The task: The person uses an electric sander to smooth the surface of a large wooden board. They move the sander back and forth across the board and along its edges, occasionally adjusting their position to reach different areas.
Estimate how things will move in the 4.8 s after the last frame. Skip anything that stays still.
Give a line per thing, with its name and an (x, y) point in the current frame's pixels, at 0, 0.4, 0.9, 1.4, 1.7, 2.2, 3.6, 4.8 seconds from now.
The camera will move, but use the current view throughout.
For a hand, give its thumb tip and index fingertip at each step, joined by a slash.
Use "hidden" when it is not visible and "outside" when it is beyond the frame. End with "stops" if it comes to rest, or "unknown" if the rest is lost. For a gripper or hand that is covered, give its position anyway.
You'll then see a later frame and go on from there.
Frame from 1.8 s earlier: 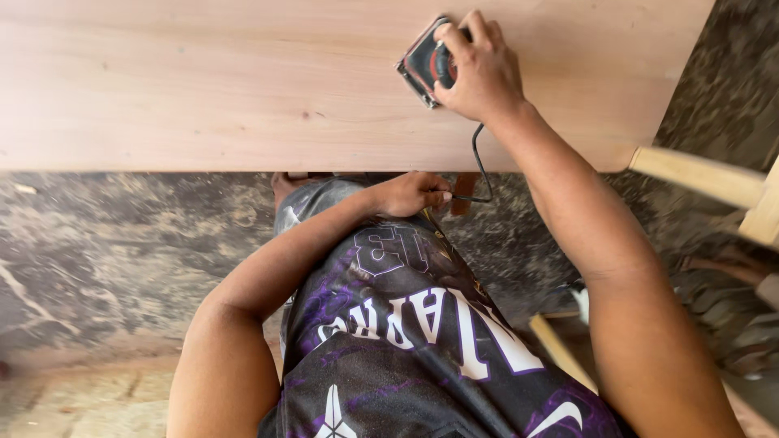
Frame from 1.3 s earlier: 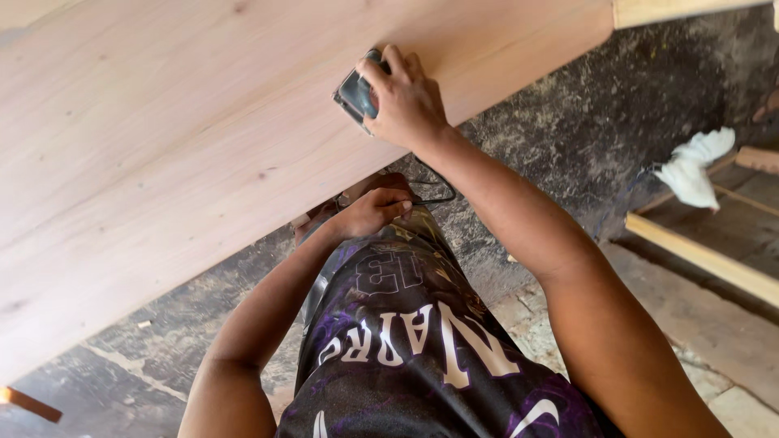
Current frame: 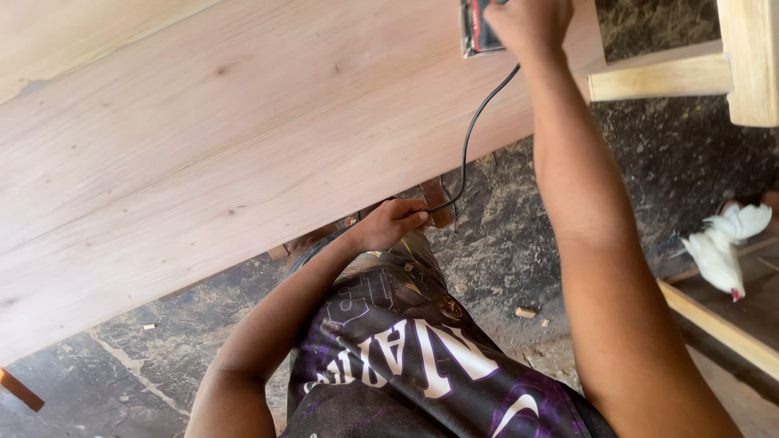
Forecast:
black and red electric sander: (483, 24) (385, 35) outside outside (379, 4) (284, 47) (122, 184) outside
black power cord: (466, 144) (437, 163) (479, 108) (464, 102) (430, 136) (407, 189) (143, 311) outside
left hand: (426, 214)/(423, 226) (414, 216)/(410, 230) (420, 190)/(420, 204) (423, 186)/(424, 199) (414, 190)/(416, 201) (397, 196)/(402, 207) (166, 366)/(183, 355) outside
right hand: (483, 7)/outside (378, 35)/outside outside unknown

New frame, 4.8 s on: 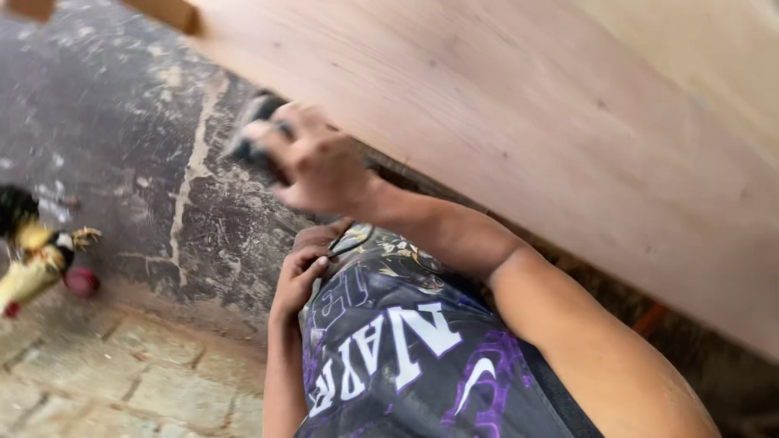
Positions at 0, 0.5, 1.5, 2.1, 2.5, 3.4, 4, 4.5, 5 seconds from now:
black and red electric sander: (264, 140) (125, 140) outside outside hidden hidden outside outside outside
black power cord: (341, 235) (296, 219) (156, 168) hidden hidden hidden outside outside hidden
left hand: (324, 260)/(331, 258) (225, 245)/(232, 247) (76, 172)/(130, 165) outside unknown
right hand: (274, 179)/(257, 132) (127, 177)/(98, 123) outside outside unknown

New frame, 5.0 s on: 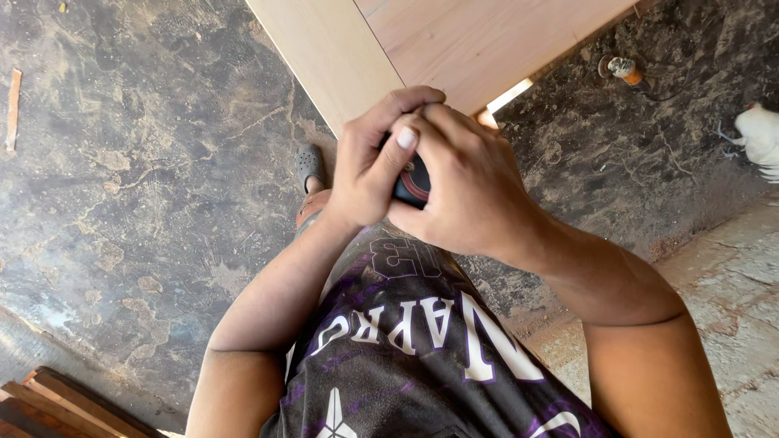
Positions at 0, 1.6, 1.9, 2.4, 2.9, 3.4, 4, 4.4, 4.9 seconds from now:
black and red electric sander: (411, 176) (389, 116) hidden hidden hidden (413, 121) (436, 170) (417, 164) (391, 155)
left hand: (414, 129)/(435, 96) (380, 75)/(392, 71) unknown
right hand: (389, 188)/(401, 131) (369, 133)/(377, 82) unknown

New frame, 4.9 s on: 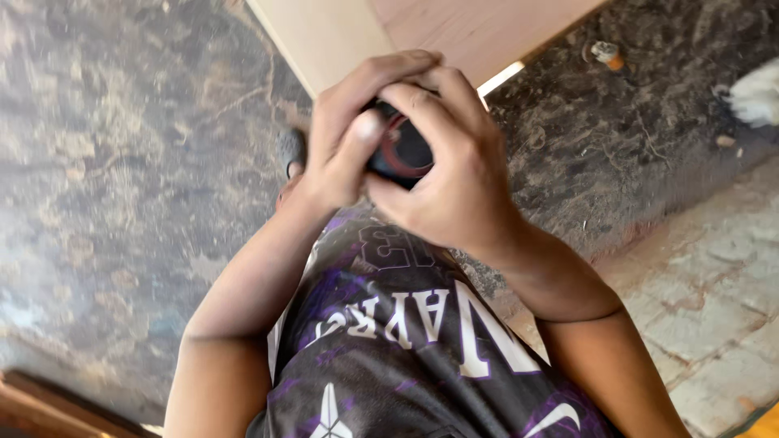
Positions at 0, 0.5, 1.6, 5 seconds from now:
black and red electric sander: (399, 146) (395, 103) outside outside
black power cord: hidden (428, 184) (422, 36) outside
left hand: (375, 116)/(416, 58) (374, 53)/(402, 40) outside outside
right hand: (365, 154)/(378, 83) (449, 86)/(450, 59) (469, 57)/(491, 68) outside

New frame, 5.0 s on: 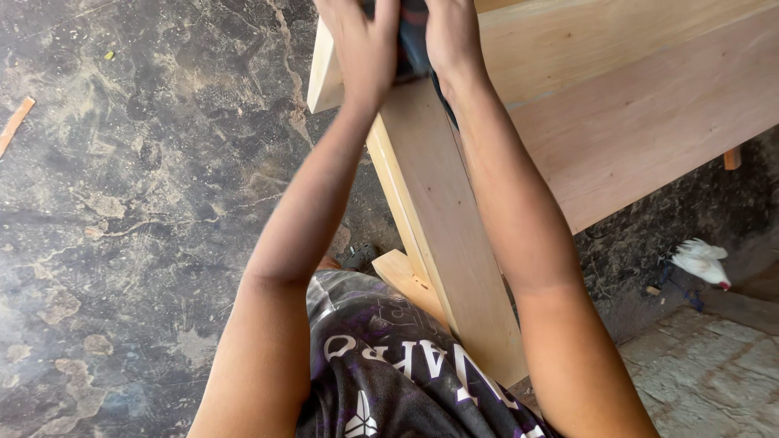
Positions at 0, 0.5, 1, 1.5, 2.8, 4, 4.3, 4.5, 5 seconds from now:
black and red electric sander: (411, 39) (441, 86) (452, 92) (444, 72) (448, 71) (434, 24) (416, 24) (404, 20) (390, 15)
black power cord: (446, 107) (475, 164) (480, 171) (471, 159) (478, 152) (494, 163) hidden hidden hidden
left hand: outside (449, 59)/(445, 19) (455, 68)/(452, 26) (438, 53)/(437, 20) (443, 45)/(442, 21) outside (377, 111)/(369, 95) (386, 121)/(365, 101) (398, 125)/(377, 103)
right hand: outside (475, 40)/(455, 31) (481, 42)/(461, 35) (462, 29)/(441, 25) (467, 16)/(451, 17) (427, 8)/outside (421, 8)/outside outside outside

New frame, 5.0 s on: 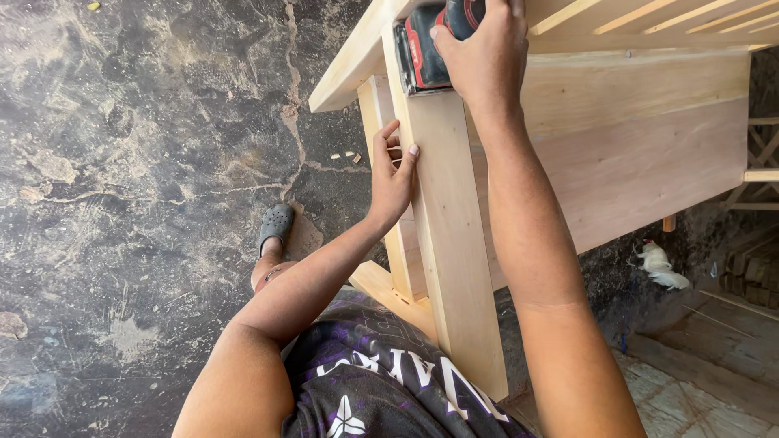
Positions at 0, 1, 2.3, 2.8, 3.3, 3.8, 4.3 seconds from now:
black and red electric sander: (432, 46) (435, 80) (441, 49) (442, 46) (453, 140) (457, 61) (468, 104)
left hand: (415, 146)/(397, 121) (418, 167)/(400, 140) (418, 172)/(398, 143) (419, 173)/(400, 144) (375, 176)/(376, 151) (367, 164)/(368, 143) (338, 169)/(336, 152)
right hand: (442, 25)/outside (436, 75)/(489, 13) (449, 30)/outside (445, 31)/outside (456, 149)/(505, 92) (463, 50)/(505, 11) (471, 107)/(524, 52)

